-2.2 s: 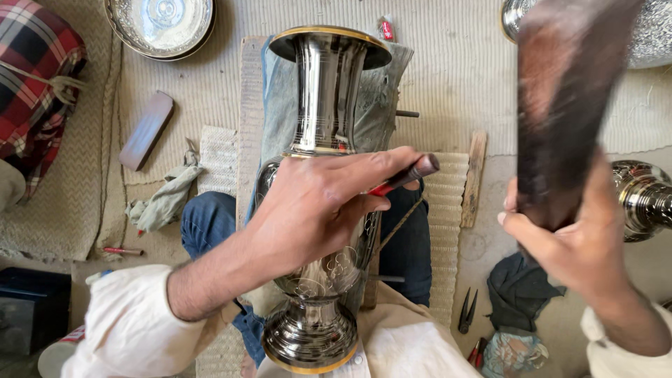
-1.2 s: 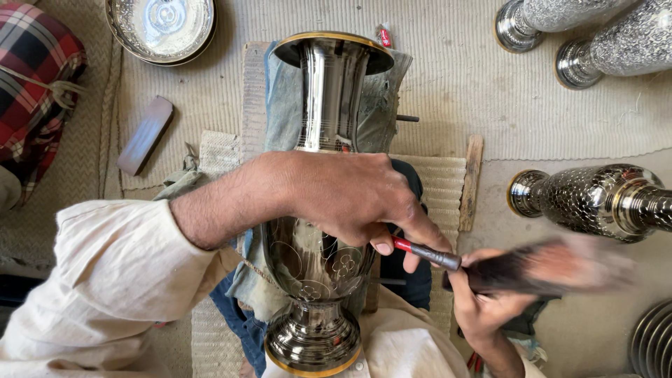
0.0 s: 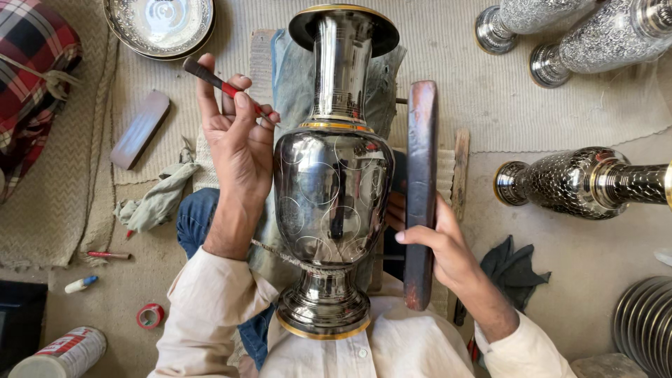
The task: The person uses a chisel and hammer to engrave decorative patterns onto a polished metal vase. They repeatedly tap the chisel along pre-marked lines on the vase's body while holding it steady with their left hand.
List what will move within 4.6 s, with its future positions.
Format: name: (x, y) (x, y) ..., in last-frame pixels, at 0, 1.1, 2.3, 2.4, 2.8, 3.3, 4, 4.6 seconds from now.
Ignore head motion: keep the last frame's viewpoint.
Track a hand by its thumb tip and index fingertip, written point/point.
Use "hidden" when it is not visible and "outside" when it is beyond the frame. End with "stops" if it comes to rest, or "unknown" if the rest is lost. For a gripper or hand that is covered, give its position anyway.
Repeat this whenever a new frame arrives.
small chisel with red band: (229, 90) (235, 89) (355, 268) (357, 270) (336, 255) (304, 257) (366, 283) (362, 278)
dark wooden mallet stick: (421, 194) (406, 189) (563, 282) (566, 344) (454, 233) (394, 206) (580, 283) (465, 254)
polished metal vase with gold bands and circle markings: (333, 181) (332, 178) (296, 273) stops
left hand: (245, 95)/(205, 58) (252, 93)/(210, 54) (343, 268)/(366, 256) (345, 273)/(369, 262) (338, 258)/(344, 244) (323, 257)/(288, 241) (354, 286)/(385, 271) (350, 279)/(375, 269)
right hand: (403, 234)/(405, 182) (396, 232)/(388, 182) (488, 313)/(539, 300) (503, 313)/(529, 316) (525, 284)/(500, 250) (510, 263)/(441, 228) (520, 293)/(592, 314) (509, 280)/(504, 266)

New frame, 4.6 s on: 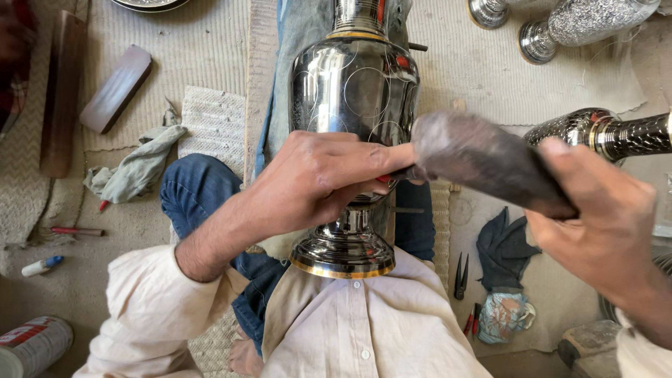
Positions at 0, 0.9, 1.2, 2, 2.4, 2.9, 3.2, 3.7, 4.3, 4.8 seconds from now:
small chisel with red band: (397, 173) (321, 181) (324, 184) (334, 168) (357, 167) (388, 171) (410, 195) (412, 219) (418, 192) (416, 185)
dark wooden mallet stick: (494, 165) (347, 112) (417, 132) (413, 112) (451, 122) (489, 163) (570, 210) (498, 249) (593, 239) (577, 203)
left hand: (378, 188)/(419, 148) (332, 182)/(289, 161) (331, 186)/(271, 158) (340, 178)/(318, 155) (361, 173)/(356, 148) (381, 183)/(409, 148) (386, 199)/(443, 177) (384, 223)/(448, 220) (392, 209)/(455, 185) (393, 198)/(450, 169)
right hand: (536, 196)/(550, 147) (558, 127)/(429, 90) (567, 134)/(425, 100) (559, 127)/(440, 72) (559, 136)/(488, 74) (539, 204)/(579, 141) (498, 222)/(521, 200) (477, 223)/(505, 218) (516, 235)/(634, 235) (512, 216)/(558, 196)

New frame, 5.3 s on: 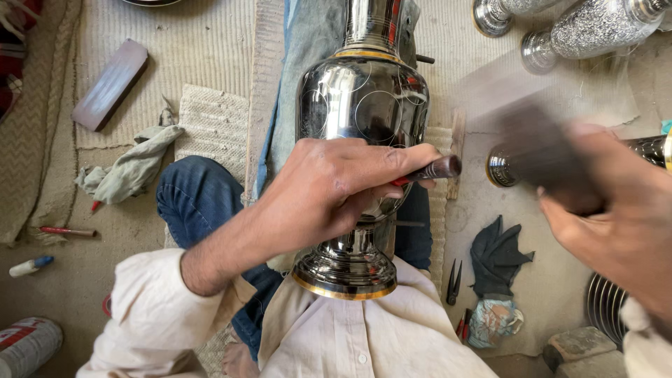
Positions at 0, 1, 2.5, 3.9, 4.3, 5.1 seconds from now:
small chisel with red band: (418, 174) (335, 181) (320, 193) (416, 190) (414, 197) (359, 172)
dark wooden mallet stick: (536, 142) (423, 128) (392, 133) (558, 176) (494, 192) (453, 116)
left hand: (389, 192)/(434, 146) (346, 182)/(327, 157) (342, 197)/(295, 186) (388, 199)/(442, 168) (394, 197)/(446, 177) (367, 179)/(354, 141)
right hand: (547, 194)/(558, 147) (589, 116)/(457, 85) (569, 123)/(444, 82) (513, 219)/(541, 199) (505, 219)/(560, 176) (538, 152)/(534, 111)

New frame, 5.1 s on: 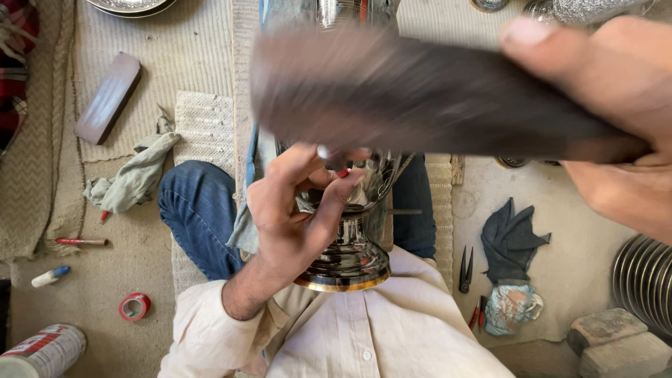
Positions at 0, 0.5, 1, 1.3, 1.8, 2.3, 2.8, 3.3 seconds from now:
small chisel with red band: (337, 165) (380, 168) (418, 197) (418, 213) (426, 220) (425, 225) (406, 164) (396, 200)
dark wooden mallet stick: (436, 100) (498, 144) (597, 206) (502, 224) (564, 245) (585, 283) (554, 203) (595, 237)
left hand: (349, 172)/(326, 134) (373, 181)/(397, 141) (376, 199)/(455, 179) (378, 219)/(457, 206) (395, 229)/(470, 223) (395, 230)/(467, 227) (381, 193)/(440, 146) (376, 215)/(433, 183)
right hand: (529, 130)/(517, 86) (548, 183)/(563, 155) (505, 225)/(525, 210) (486, 238)/(488, 242) (473, 237)/(531, 230) (491, 226)/(523, 234) (482, 222)/(542, 203) (527, 220)/(604, 215)

